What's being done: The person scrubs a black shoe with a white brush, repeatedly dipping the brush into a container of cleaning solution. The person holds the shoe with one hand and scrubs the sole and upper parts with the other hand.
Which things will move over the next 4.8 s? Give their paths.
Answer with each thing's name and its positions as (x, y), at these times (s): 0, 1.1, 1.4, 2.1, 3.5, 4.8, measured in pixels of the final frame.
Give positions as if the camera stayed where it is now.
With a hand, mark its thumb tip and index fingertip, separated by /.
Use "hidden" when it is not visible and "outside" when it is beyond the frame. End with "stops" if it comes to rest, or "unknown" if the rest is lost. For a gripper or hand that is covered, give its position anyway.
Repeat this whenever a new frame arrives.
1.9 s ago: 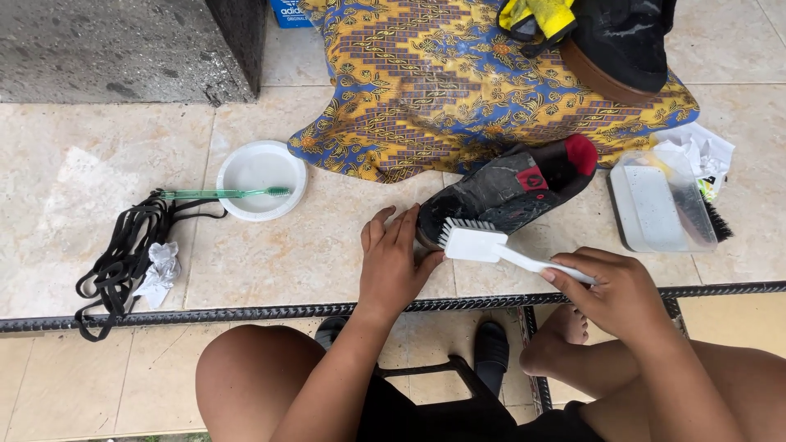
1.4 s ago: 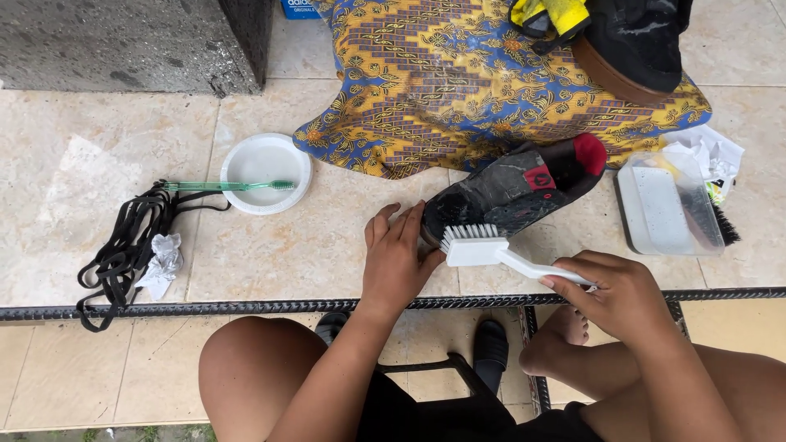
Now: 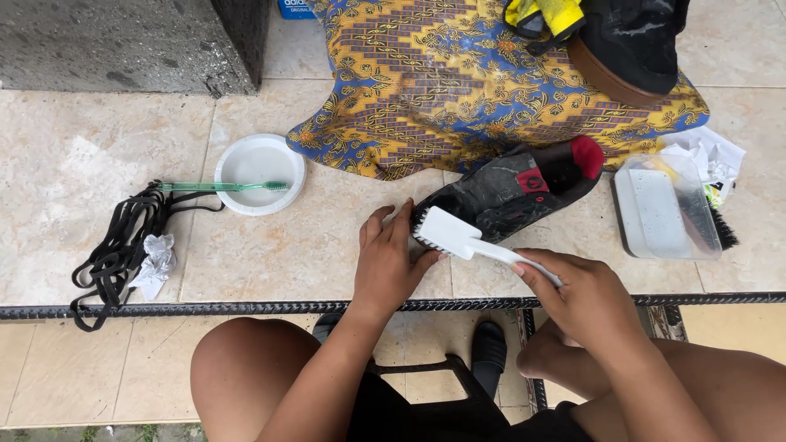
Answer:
white scrubbing brush: (479, 246) (714, 232) (713, 230) (695, 212) (710, 225) (513, 234)
left hand: (441, 253)/(409, 202) (674, 258)/(663, 224) (670, 255)/(659, 223) (668, 255)/(657, 225) (649, 263)/(642, 228) (451, 250)/(416, 201)
right hand: (523, 274)/(521, 256) (758, 261)/(745, 254) (754, 255)/(737, 244) (732, 241)/(715, 230) (755, 245)/(742, 245) (553, 262)/(551, 245)

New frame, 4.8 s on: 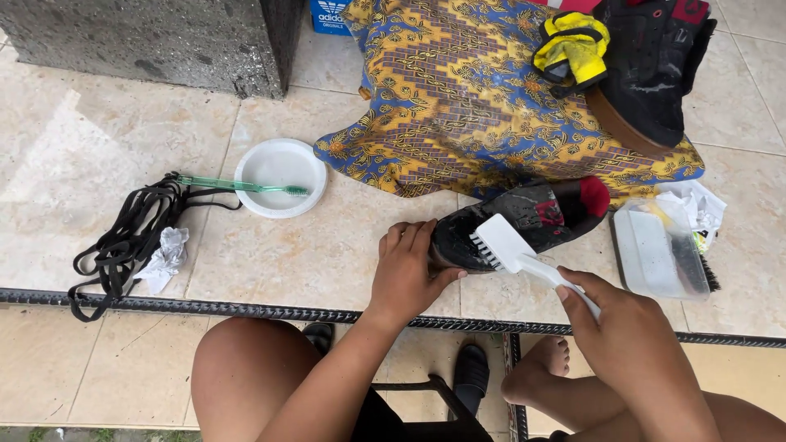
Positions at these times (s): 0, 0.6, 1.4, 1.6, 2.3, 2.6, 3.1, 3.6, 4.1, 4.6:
white scrubbing brush: (527, 262) (484, 255) (500, 282) (504, 290) (526, 273) (539, 291) (555, 286) (576, 281) (572, 298) (574, 285)
left hand: (464, 271)/(433, 221) (463, 275)/(431, 224) (451, 285)/(435, 229) (439, 284)/(429, 231) (463, 283)/(444, 226) stops
right hand: (566, 292)/(561, 275) (522, 293)/(518, 265) (546, 324)/(534, 296) (550, 331)/(537, 304) (564, 316)/(560, 289) (579, 331)/(572, 308) (593, 317)/(585, 300) (621, 317)/(613, 301) (616, 335)/(605, 317) (614, 326)/(608, 308)

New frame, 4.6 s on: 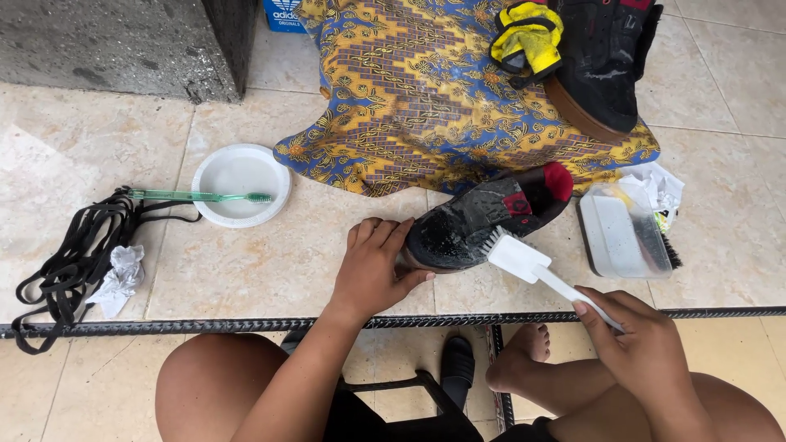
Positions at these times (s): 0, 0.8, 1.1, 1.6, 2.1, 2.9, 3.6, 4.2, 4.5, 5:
white scrubbing brush: (543, 273) (518, 256) (489, 256) (470, 257) (479, 277) (485, 278) (561, 264) (533, 263) (550, 266) (583, 259)
right hand: (583, 310)/(577, 293) (559, 288)/(555, 275) (526, 292)/(526, 278) (505, 289)/(499, 275) (522, 316)/(512, 282) (524, 311)/(519, 290) (606, 293)/(597, 277) (573, 292)/(564, 276) (586, 294)/(581, 279) (617, 292)/(613, 276)

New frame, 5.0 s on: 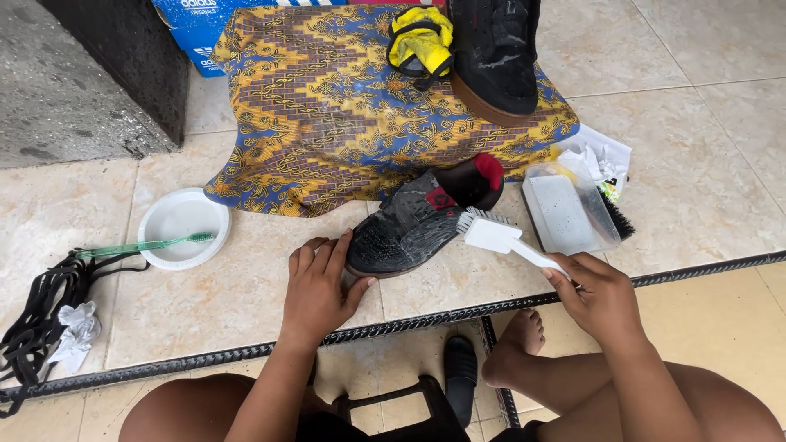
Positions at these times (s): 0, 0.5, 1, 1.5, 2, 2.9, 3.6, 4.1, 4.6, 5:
white scrubbing brush: (516, 244) (506, 249) (515, 246) (475, 265) (450, 270) (567, 237) (598, 224) (608, 227) (593, 227) (609, 227)
left hand: (371, 278)/(349, 232) (371, 278)/(348, 231) (369, 278)/(344, 233) (369, 279)/(345, 231) (366, 278)/(343, 231) (366, 280)/(344, 234) (532, 278)/(528, 249) (579, 260)/(563, 219) (587, 257)/(560, 221) (555, 243)/(538, 211)
right hand: (552, 272)/(546, 257) (540, 275)/(536, 261) (548, 278)/(545, 267) (512, 293)/(509, 277) (487, 294)/(486, 280) (604, 269)/(603, 260) (629, 243)/(625, 240) (641, 245)/(634, 243) (626, 242)/(624, 238) (641, 242)/(636, 239)

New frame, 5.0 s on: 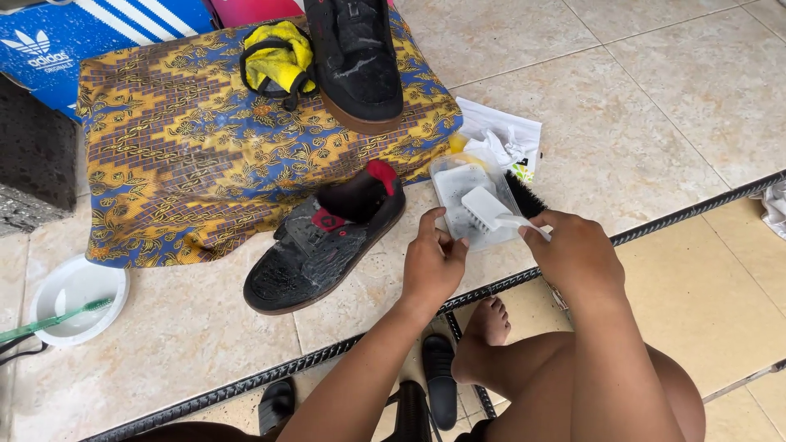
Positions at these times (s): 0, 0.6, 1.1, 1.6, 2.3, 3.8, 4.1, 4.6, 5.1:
white scrubbing brush: (501, 219) (478, 232) (489, 226) (481, 230) (481, 232) (461, 234) (339, 275) (291, 270) (295, 260)
black shoe with red lining: (323, 242) (323, 242) (323, 242) (323, 242) (323, 242) (329, 232) (338, 231) (348, 225) (348, 228)
clear rectangular plastic container: (476, 203) (472, 220) (482, 220) (482, 220) (483, 216) (475, 219) stops
left hand: (459, 243)/(440, 211) (417, 234)/(426, 209) (421, 213)/(428, 197) (423, 206)/(423, 196) (464, 230)/(435, 197) (312, 291)/(293, 271) (296, 311)/(230, 266) (288, 308)/(240, 271) (282, 311)/(239, 273)
right hand: (530, 231)/(532, 226) (506, 243)/(508, 233) (521, 237)/(523, 230) (511, 243)/(512, 236) (514, 241)/(518, 235) (509, 241)/(507, 250) (378, 277)/(387, 281) (312, 289)/(325, 269) (323, 272)/(324, 247)

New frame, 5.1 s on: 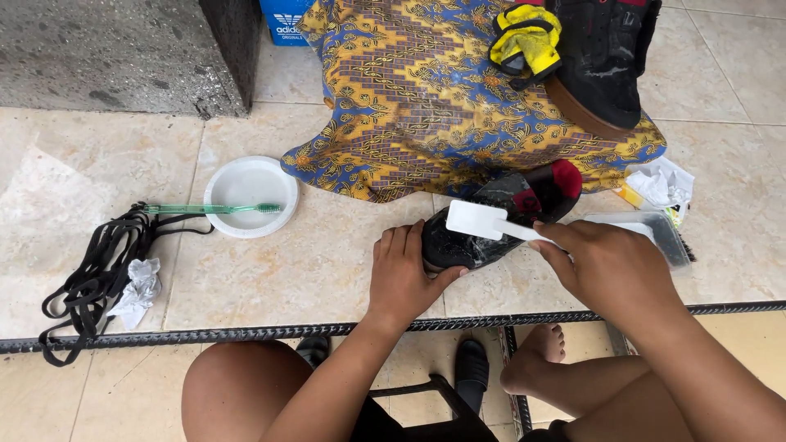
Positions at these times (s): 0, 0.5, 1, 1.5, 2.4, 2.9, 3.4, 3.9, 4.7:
white scrubbing brush: (505, 227) (540, 211) (557, 241) (567, 274) (565, 287) (541, 275) (546, 255) (560, 246) (552, 253)
black shoe with red lining: (501, 214) (499, 217) (503, 233) (496, 232) (488, 237) stops
left hand: (466, 271)/(421, 223) (466, 270)/(422, 222) (477, 222)/(464, 212) (512, 214)/(516, 202) (454, 268)/(485, 264) (502, 216)/(504, 208) (499, 201)/(486, 216) (476, 197)/(465, 208) (481, 193)/(477, 204)
right hand: (542, 247)/(539, 224) (581, 218)/(577, 211) (606, 265)/(594, 242) (612, 302)/(603, 284) (611, 316)/(599, 297) (587, 301)/(576, 289) (588, 281)/(583, 260) (606, 273)/(601, 257) (599, 290)/(594, 278)

